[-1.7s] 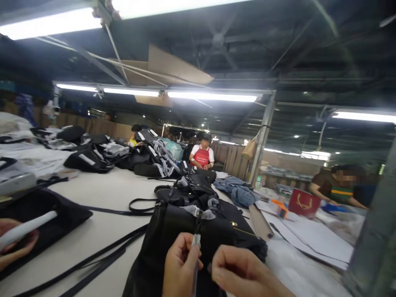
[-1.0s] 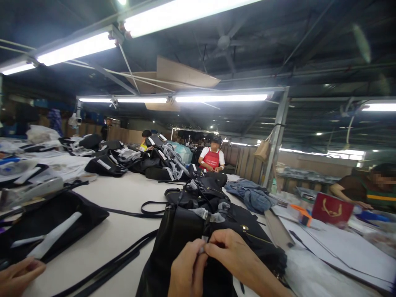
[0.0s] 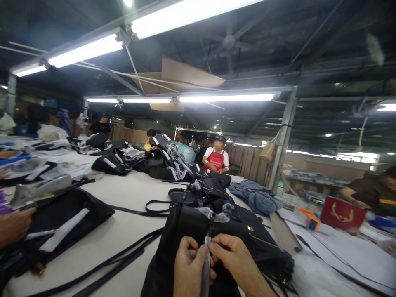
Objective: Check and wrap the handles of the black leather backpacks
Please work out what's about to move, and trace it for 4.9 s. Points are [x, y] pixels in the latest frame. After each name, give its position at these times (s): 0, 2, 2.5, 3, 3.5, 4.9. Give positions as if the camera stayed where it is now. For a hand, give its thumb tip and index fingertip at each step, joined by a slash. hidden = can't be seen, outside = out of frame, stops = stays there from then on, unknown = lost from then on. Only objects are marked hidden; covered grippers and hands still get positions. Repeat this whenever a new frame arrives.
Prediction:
black leather backpack with gold zipper: [198, 252] [198, 255] [206, 242] [227, 280] [210, 267] [210, 267]
long white tissue wrapping strip: [206, 266] [193, 250] hidden hidden hidden hidden
left hand: [208, 239]/[196, 249] [176, 248]/[178, 248] [162, 236]/[160, 233] [203, 265]/[198, 260] [203, 249]/[199, 249] outside/[58, 286]
right hand: [210, 246]/[212, 258] [201, 187]/[196, 190] [245, 174]/[218, 170] [251, 203]/[221, 195] [248, 231]/[224, 222] unknown

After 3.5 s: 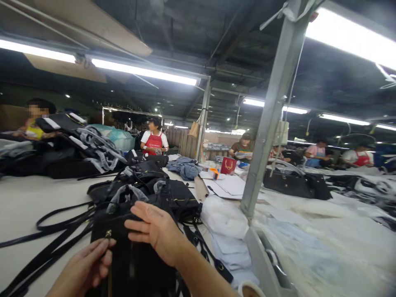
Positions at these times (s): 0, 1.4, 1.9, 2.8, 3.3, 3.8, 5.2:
small white tissue wrapping sheet: hidden hidden hidden hidden [92, 293] [109, 265] [110, 254]

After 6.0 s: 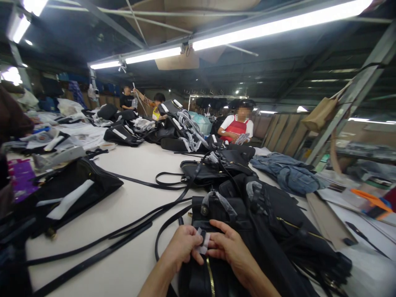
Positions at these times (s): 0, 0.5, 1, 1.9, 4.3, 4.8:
right hand: [210, 236]/[210, 222] [206, 235]/[209, 223] [206, 233]/[210, 223] [205, 234]/[204, 235] unknown

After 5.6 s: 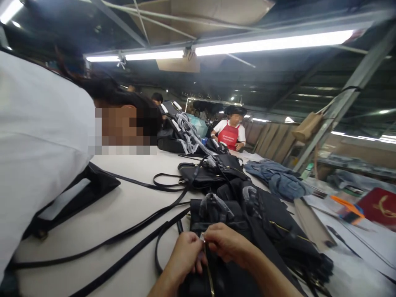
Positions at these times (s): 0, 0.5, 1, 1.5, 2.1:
small white tissue wrapping sheet: [202, 242] [201, 250] [203, 245] [205, 241] [204, 239]
left hand: [206, 239]/[205, 249] [203, 245]/[204, 251] [205, 237]/[203, 239] [204, 235]/[204, 234] [207, 236]/[210, 236]
right hand: [204, 240]/[208, 240] [207, 245]/[212, 246] [208, 244]/[213, 247] [208, 235]/[214, 240] [211, 234]/[218, 240]

